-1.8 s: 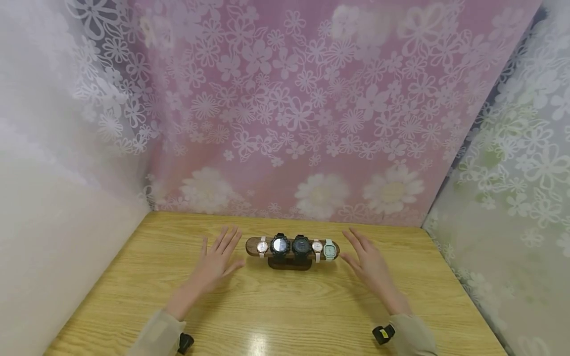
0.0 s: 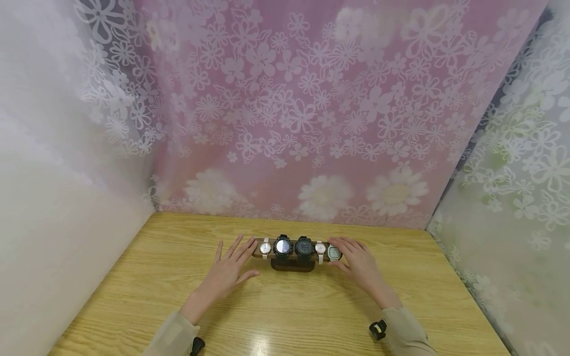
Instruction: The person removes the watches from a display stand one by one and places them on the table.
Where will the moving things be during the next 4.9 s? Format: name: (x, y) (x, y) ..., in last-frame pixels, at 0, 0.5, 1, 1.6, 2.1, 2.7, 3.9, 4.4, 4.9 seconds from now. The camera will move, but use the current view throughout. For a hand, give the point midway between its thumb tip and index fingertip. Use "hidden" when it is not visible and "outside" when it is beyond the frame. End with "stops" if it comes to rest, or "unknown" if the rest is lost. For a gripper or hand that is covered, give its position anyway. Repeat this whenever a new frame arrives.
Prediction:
mint green digital watch: (334, 253) (341, 253) (351, 254) (378, 256) (384, 262) (372, 268) (368, 267) (378, 268) (378, 268)
right hand: (334, 250) (341, 251) (353, 251) (377, 253) (386, 260) (375, 266) (371, 254) (366, 251) (341, 246)

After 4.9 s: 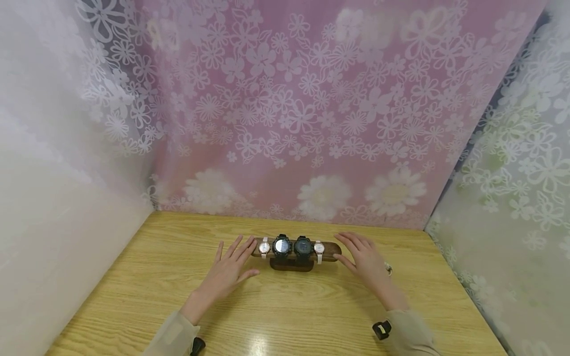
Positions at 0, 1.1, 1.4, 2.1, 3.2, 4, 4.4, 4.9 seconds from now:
small pale pink watch: (319, 248) (319, 249) (319, 249) (328, 250) (349, 251) (393, 252) (408, 259) (405, 268)
right hand: (340, 245) (322, 249) (320, 249) (329, 250) (350, 251) (394, 251) (409, 258) (407, 267)

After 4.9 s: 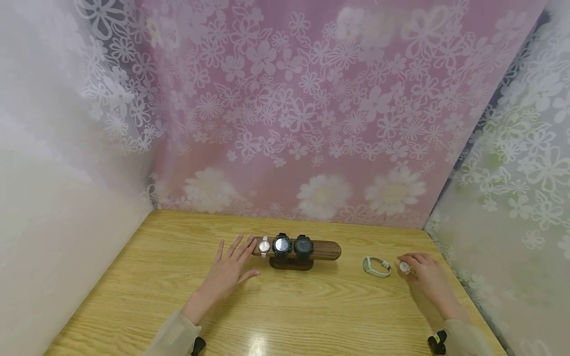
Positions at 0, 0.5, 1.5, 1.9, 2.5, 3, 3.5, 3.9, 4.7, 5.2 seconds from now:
black sports watch: (303, 245) (303, 245) (303, 245) (303, 245) (303, 245) (303, 245) (303, 245) (303, 247) (310, 249) (320, 250)
right hand: (406, 266) (405, 270) (405, 261) (403, 254) (372, 243) (343, 240) (316, 243) (304, 246) (308, 247) (319, 249)

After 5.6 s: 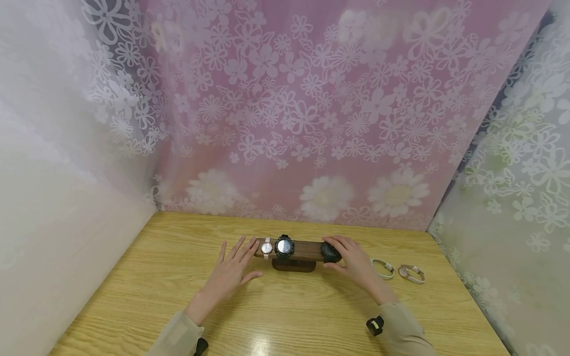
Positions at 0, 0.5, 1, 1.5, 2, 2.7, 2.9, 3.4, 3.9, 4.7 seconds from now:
black sports watch: (330, 251) (338, 252) (353, 252) (366, 253) (393, 254) (434, 263) (440, 266) (442, 270) (436, 274) (434, 276)
right hand: (329, 251) (337, 251) (350, 251) (365, 251) (389, 252) (429, 261) (434, 263) (441, 270) stops

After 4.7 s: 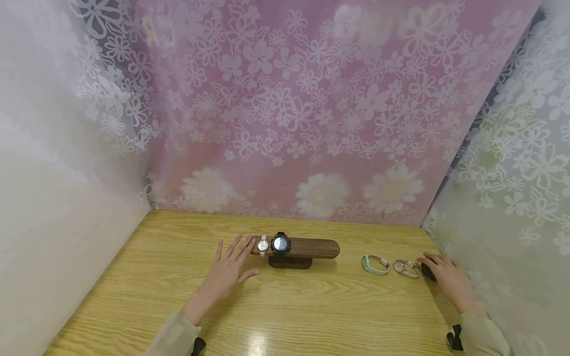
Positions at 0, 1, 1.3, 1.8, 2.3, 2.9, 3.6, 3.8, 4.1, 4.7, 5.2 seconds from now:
right hand: (432, 265) (436, 267) (433, 261) (406, 253) (372, 247) (337, 246) (312, 254) stops

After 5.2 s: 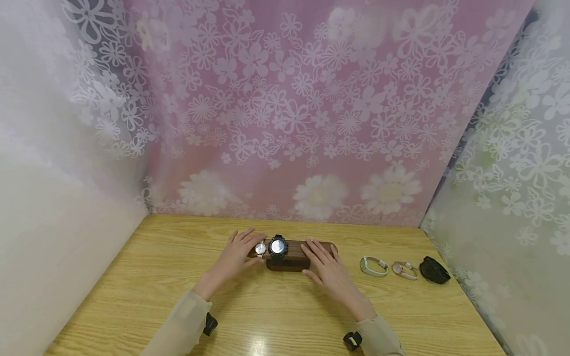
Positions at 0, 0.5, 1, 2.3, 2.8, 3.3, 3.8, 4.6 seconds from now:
small pale pink watch: (260, 249) (258, 248) (250, 248) (208, 254) (193, 256) (200, 258) (205, 259) (205, 260)
left hand: (271, 247) (268, 248) (260, 246) (218, 252) (202, 255) (208, 257) (213, 258) (214, 259)

